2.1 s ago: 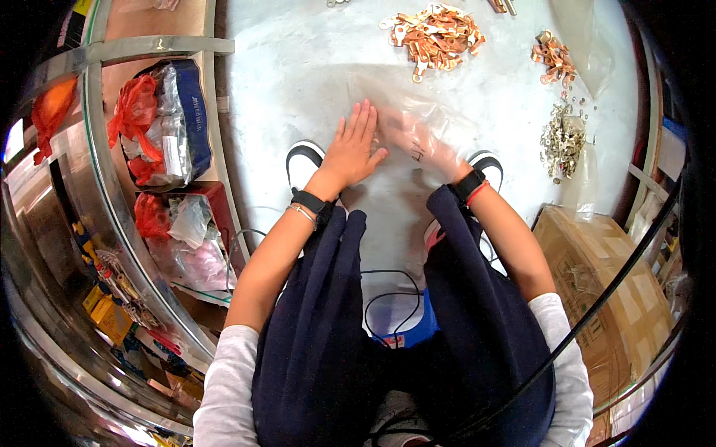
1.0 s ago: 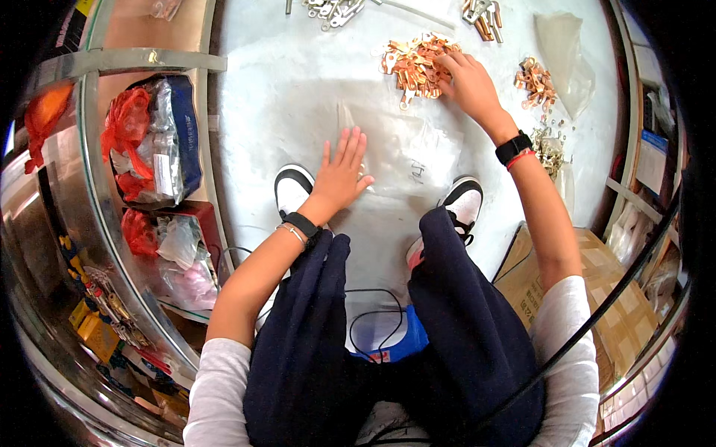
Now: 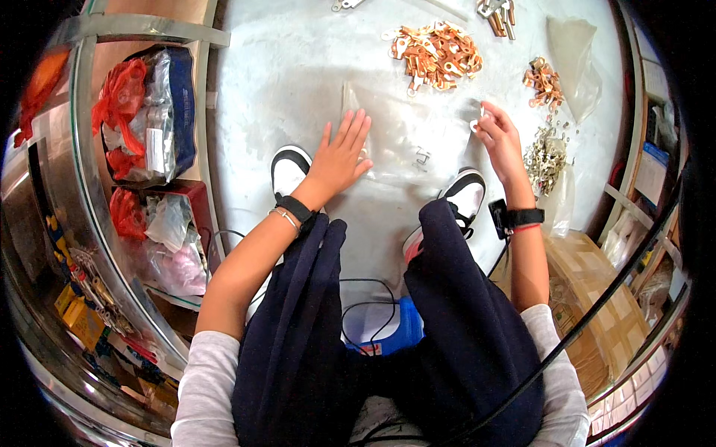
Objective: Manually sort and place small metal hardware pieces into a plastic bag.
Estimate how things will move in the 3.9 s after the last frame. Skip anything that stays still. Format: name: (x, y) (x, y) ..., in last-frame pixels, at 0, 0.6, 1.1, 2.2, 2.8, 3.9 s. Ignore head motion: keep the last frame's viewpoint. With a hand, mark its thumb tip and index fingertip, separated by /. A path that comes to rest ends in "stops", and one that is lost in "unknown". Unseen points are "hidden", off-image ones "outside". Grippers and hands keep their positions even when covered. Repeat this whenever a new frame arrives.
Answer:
copper cable lug: (478, 121) (472, 145) (433, 149) (372, 116) (358, 112) (351, 115)
left hand: (371, 163)/(368, 119) (371, 162)/(368, 119) (365, 147)/(363, 113) (348, 132)/(338, 116) stops
right hand: (481, 122)/(481, 105) (479, 138)/(479, 137) (446, 148)/(435, 148) (388, 127)/(376, 117) (375, 121)/(373, 105) (387, 126)/(361, 111)

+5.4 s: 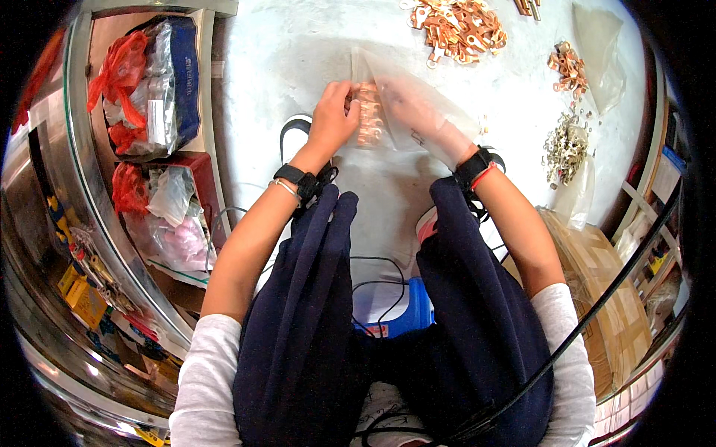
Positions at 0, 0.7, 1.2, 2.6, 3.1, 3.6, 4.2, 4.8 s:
copper cable lug: (483, 124) (483, 124) (483, 124) (483, 124) (483, 124) (493, 123) (488, 134) (430, 112)
left hand: (356, 101)/(355, 90) (349, 94)/(355, 87) (349, 96)/(356, 87) (350, 97)/(354, 87) (369, 101)/(356, 90) stops
right hand: (385, 95)/(377, 86) (396, 110)/(387, 106) (404, 131)/(392, 126) (396, 140)/(383, 137) (404, 134)/(390, 130) (484, 124)/(496, 117) (481, 144)/(481, 141) (434, 112)/(424, 109)

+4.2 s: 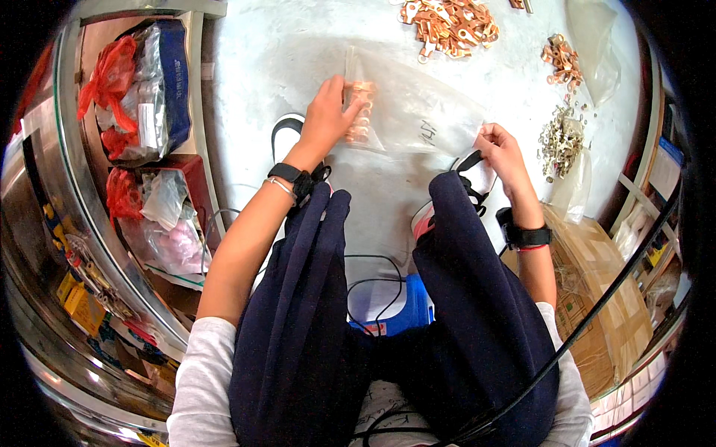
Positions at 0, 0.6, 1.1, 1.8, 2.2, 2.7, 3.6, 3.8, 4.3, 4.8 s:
copper cable lug: (482, 129) (422, 107) (384, 79) (370, 75) (368, 75) (360, 76) (370, 75) stops
left hand: (366, 101)/(348, 88) (366, 101)/(348, 89) (365, 101)/(346, 89) (363, 101)/(345, 89) (365, 100)/(347, 89) (363, 101)/(347, 87) (375, 113)/(361, 70) (377, 113)/(365, 71) (388, 128)/(378, 74) (384, 129)/(371, 76)
right hand: (475, 139)/(475, 136) (426, 107)/(416, 105) (393, 95)/(389, 83) (380, 88)/(382, 66) (393, 104)/(379, 75) (382, 98)/(370, 75) (398, 104)/(384, 79) (454, 102)/(439, 96) (471, 62)/(476, 52) (469, 66)/(477, 61)

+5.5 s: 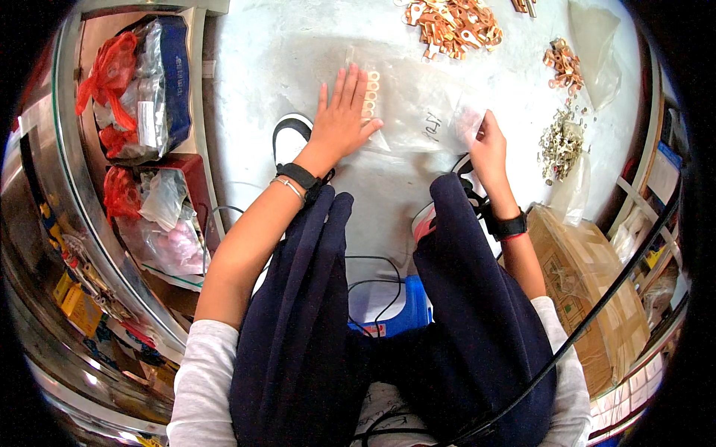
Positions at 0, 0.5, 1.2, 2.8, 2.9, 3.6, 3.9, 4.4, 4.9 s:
copper cable lug: (467, 116) (443, 108) (384, 63) (363, 66) stops
right hand: (466, 125)/(468, 118) (455, 136)/(445, 110) (416, 107)/(386, 75) (380, 91)/(368, 58) (380, 90)/(367, 58) (392, 94)/(382, 70) (413, 107)/(404, 85) (491, 71)/(490, 70) (453, 56)/(466, 52)

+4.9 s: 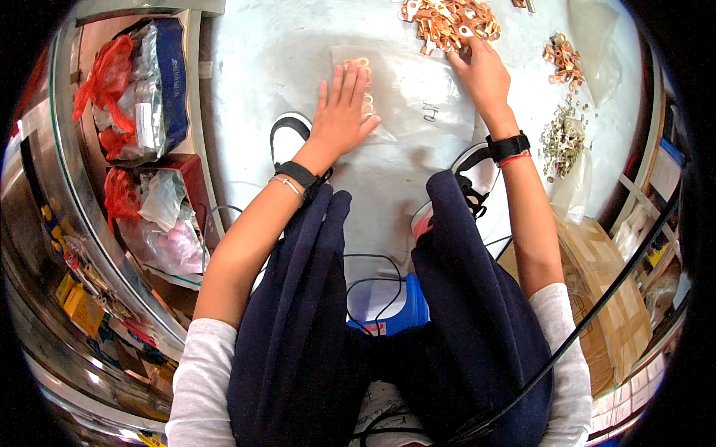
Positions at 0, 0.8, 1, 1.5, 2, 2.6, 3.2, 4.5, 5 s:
copper cable lug: (462, 47) (476, 41) (500, 55) (463, 101) (408, 84) (392, 68) (373, 55) (363, 54) (362, 54)
right hand: (451, 52)/(464, 48) (477, 46)/(483, 46) (511, 58)/(516, 55) (467, 108)/(456, 102) (417, 85)/(405, 79) (408, 77)/(395, 67) (390, 71)/(388, 58) (394, 101)/(384, 69) (388, 97)/(376, 65)

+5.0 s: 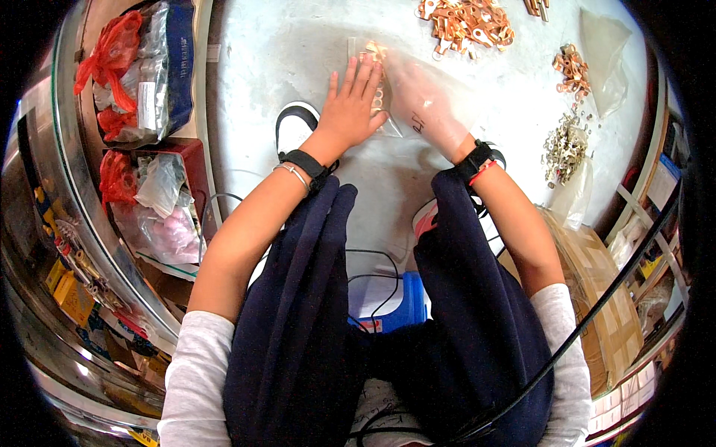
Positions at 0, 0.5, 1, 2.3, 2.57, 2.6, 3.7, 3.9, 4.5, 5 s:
copper cable lug: hidden hidden hidden hidden hidden hidden (458, 48) (457, 48) (445, 58) (506, 105)
right hand: (398, 93)/(388, 60) (405, 91)/(392, 56) (399, 88)/(389, 50) (508, 90)/(503, 82) (470, 50)/(480, 36) (463, 48)/(474, 33) (447, 51)/(465, 35) (449, 54)/(467, 40) (445, 59)/(454, 57) (507, 102)/(505, 106)

